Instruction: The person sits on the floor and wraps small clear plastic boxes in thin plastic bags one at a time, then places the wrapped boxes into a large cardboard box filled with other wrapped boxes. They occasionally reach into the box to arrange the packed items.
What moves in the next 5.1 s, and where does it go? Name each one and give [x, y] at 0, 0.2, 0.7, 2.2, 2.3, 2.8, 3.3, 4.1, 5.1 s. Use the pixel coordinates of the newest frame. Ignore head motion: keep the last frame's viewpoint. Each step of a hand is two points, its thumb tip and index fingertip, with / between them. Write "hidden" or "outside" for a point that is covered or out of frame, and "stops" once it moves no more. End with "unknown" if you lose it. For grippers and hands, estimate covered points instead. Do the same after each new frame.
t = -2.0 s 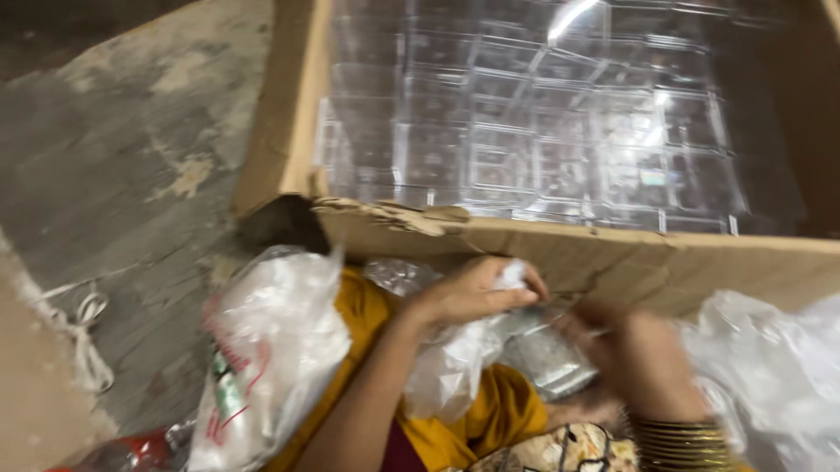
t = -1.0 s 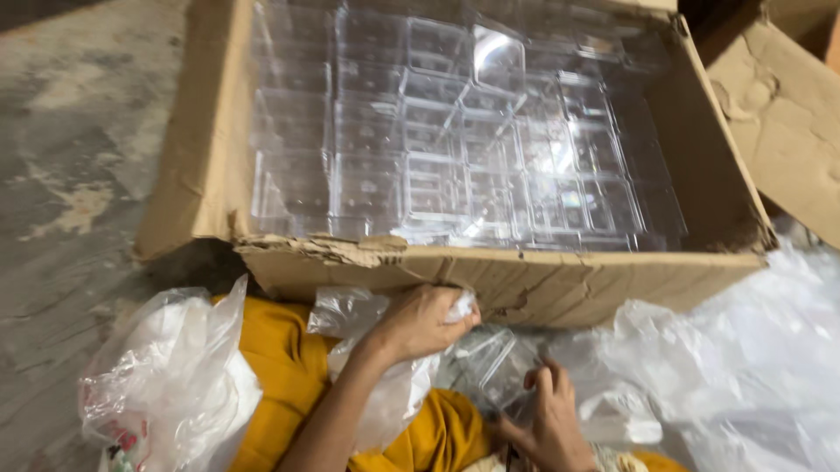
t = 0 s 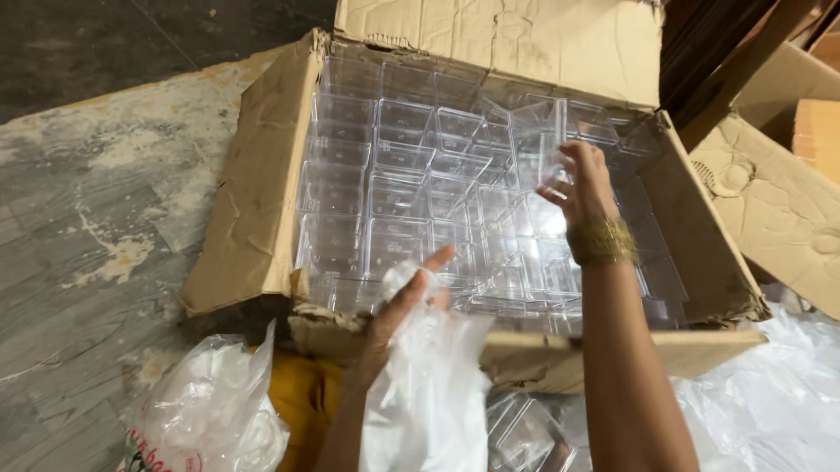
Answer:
bunch of thin plastic bags: [423, 380] [412, 385] [455, 464] outside outside outside outside [422, 414] [419, 419]
small clear plastic box: [538, 142] [512, 217] [520, 383] [479, 378] [478, 378] [502, 394] [518, 428] [533, 434] [533, 434]
small clear plastic box: hidden hidden hidden [457, 132] [457, 132] [457, 132] [457, 132] [457, 132] [412, 103]
left hand: [425, 337]/[426, 272] [405, 289]/[435, 262] [484, 338]/[509, 338] [502, 404]/[517, 369] [498, 401]/[514, 367] [533, 438]/[543, 391] [500, 427]/[487, 409] [473, 387]/[487, 384] [472, 371]/[485, 348]
right hand: [566, 144]/[566, 146] [579, 217]/[547, 198] outside/[586, 361] outside/[572, 364] outside/[570, 366] outside/[599, 383] outside/[587, 432] [437, 144]/[478, 124] [392, 148]/[435, 95]

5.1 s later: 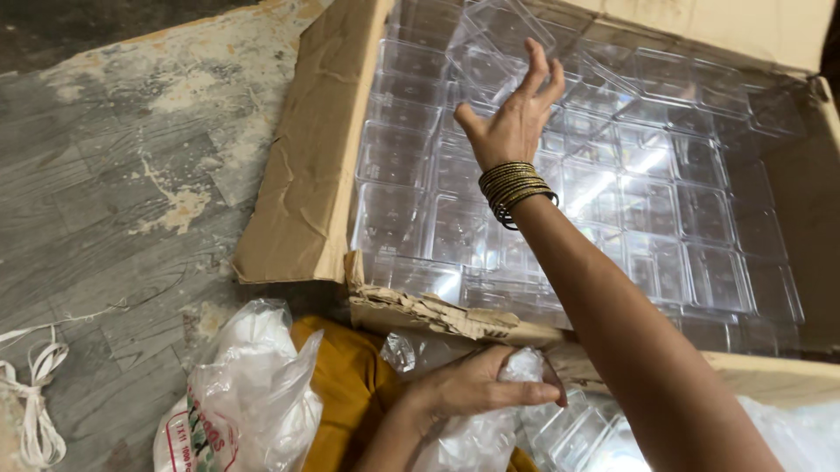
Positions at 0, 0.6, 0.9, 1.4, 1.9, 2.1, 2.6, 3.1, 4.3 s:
bunch of thin plastic bags: [479, 430] [467, 470] outside outside outside outside outside outside outside
small clear plastic box: [499, 55] outside outside outside stops
left hand: [547, 392]/[558, 360] [548, 425]/[553, 420] [574, 416]/[584, 407] outside outside outside outside outside outside
right hand: [468, 111]/[533, 47] outside outside outside outside outside outside outside outside

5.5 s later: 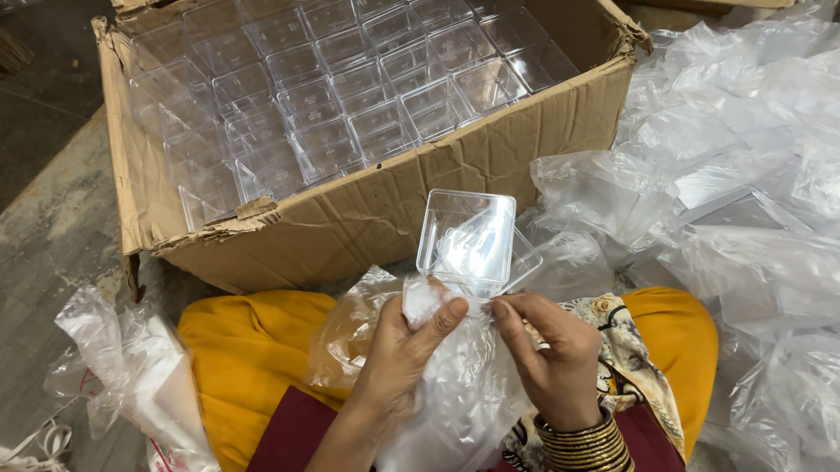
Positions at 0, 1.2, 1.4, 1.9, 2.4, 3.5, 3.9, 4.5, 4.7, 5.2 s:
bunch of thin plastic bags: [453, 380] [421, 340] [445, 361] [461, 407] [450, 353] [448, 369] [452, 369] [449, 376] [449, 376] [456, 378]
small clear plastic box: [466, 239] [502, 295] [491, 293] [495, 337] [621, 298] hidden hidden hidden hidden hidden
thin plastic bag: hidden [476, 311] [480, 323] [495, 350] [629, 297] hidden hidden hidden hidden hidden
left hand: [459, 308]/[458, 303] [490, 256]/[460, 234] [474, 251]/[473, 240] [461, 279]/[484, 278] [453, 295]/[464, 309] [455, 296]/[455, 285] [470, 307]/[464, 295] [460, 292]/[454, 302] [466, 299]/[450, 301] [468, 299]/[467, 296]
right hand: [497, 312]/[495, 303] [510, 312]/[525, 274] [522, 319]/[531, 262] [559, 320]/[540, 288] [787, 278]/[758, 281] [492, 311]/[504, 300] [503, 313]/[501, 309] [498, 311]/[491, 301] [505, 307]/[501, 299] [505, 312]/[502, 303]

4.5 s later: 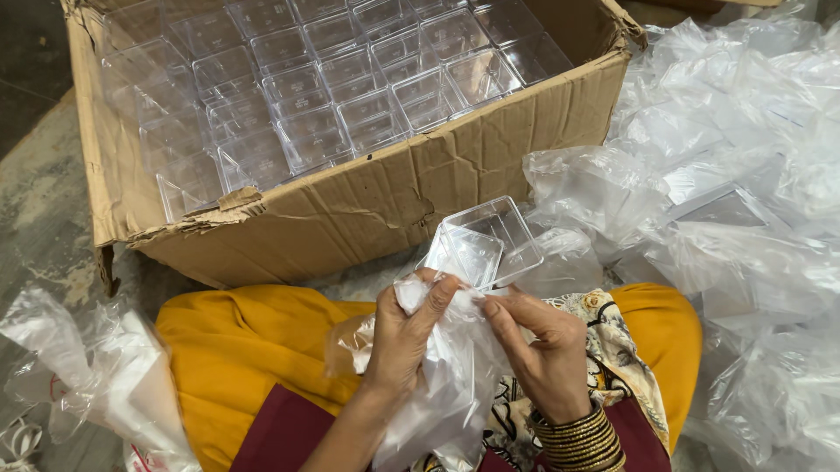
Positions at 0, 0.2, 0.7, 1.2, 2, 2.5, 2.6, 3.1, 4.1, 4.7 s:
bunch of thin plastic bags: [440, 374] [440, 374] [447, 376] [448, 378] [431, 399] [426, 314] [426, 316] [418, 345] [418, 299] [460, 336]
small clear plastic box: [491, 243] [491, 243] [491, 243] [491, 243] [491, 243] [474, 218] [481, 223] [453, 262] outside hidden
thin plastic bag: hidden hidden hidden hidden [520, 329] [487, 275] [484, 274] [452, 284] outside hidden
left hand: [452, 288]/[446, 298] [458, 295]/[442, 297] [460, 295]/[458, 292] [459, 294]/[453, 287] [463, 324]/[473, 306] [502, 234]/[457, 189] [498, 232]/[449, 196] [435, 219]/[444, 224] [408, 288]/[422, 255] [476, 278]/[485, 271]
right hand: [491, 308]/[483, 297] [498, 303]/[493, 295] [498, 308]/[494, 300] [499, 306]/[493, 294] [596, 306]/[582, 279] [529, 266]/[521, 246] [531, 259]/[526, 245] [503, 249]/[494, 219] outside [571, 297]/[610, 234]

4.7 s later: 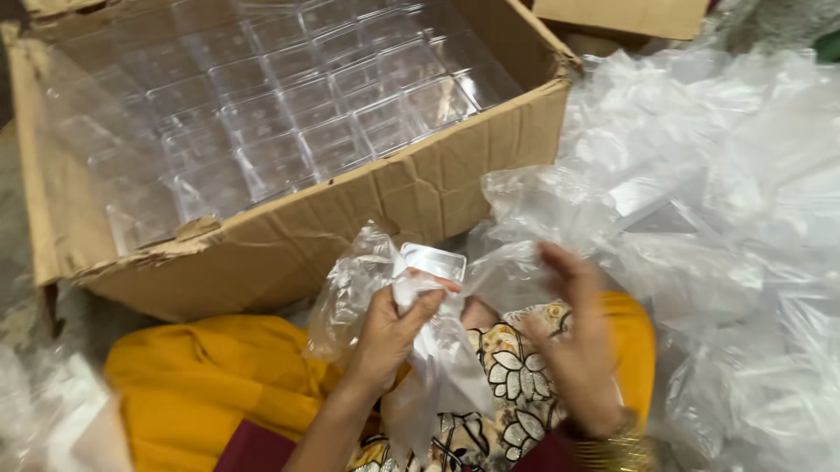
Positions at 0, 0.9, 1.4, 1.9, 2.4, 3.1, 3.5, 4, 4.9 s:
bunch of thin plastic bags: [427, 354] [435, 370] [414, 377] [420, 373] [420, 372] [426, 383] [422, 383] [406, 301] [340, 316]
thin plastic bag: hidden hidden hidden hidden hidden hidden hidden [450, 295] [427, 286]
left hand: [439, 296]/[448, 289] [441, 312]/[442, 301] [435, 303]/[420, 313] [436, 302]/[431, 307] [432, 298]/[432, 298] [433, 311]/[430, 307] [424, 308]/[433, 313] [419, 307]/[420, 294] [437, 287]/[401, 249]
right hand: [527, 308]/[559, 248] [466, 311]/[475, 281] [464, 312]/[458, 305] [464, 310]/[458, 313] [468, 308]/[459, 302] [466, 309]/[459, 306] [468, 312]/[461, 308] [483, 240]/[475, 240] [463, 266]/[451, 260]

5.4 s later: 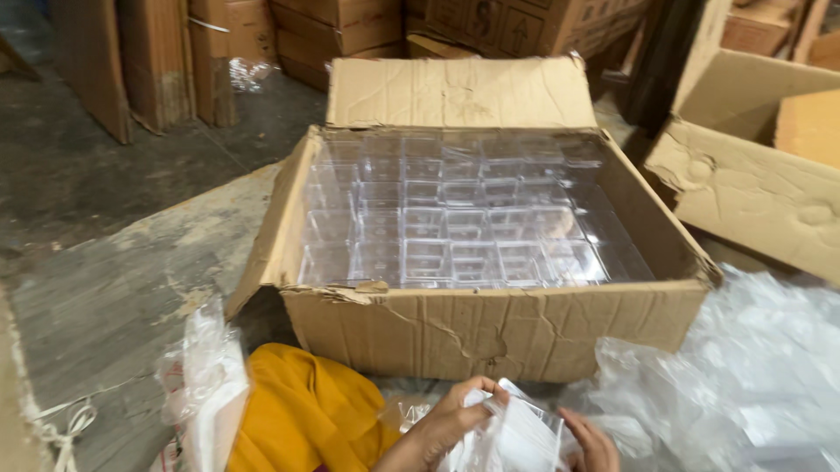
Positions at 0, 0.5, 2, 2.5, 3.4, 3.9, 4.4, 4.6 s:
bunch of thin plastic bags: [459, 446] [469, 467] outside outside stops
small clear plastic box: [525, 426] outside [822, 400] stops
thin plastic bag: [514, 439] outside [823, 405] stops
left hand: [508, 401]/[507, 404] [491, 424]/[497, 425] [522, 423]/[512, 427] [532, 432]/[515, 435] [532, 444]/[522, 441] [529, 441]/[524, 436] [529, 441]/[527, 440] [528, 431]/[524, 439]
right hand: [567, 424]/[554, 398] outside/[569, 468] [537, 452]/[536, 447] [541, 454]/[538, 439] [552, 455]/[547, 444] [554, 453]/[549, 441] [549, 454]/[545, 448] [547, 454]/[544, 451]

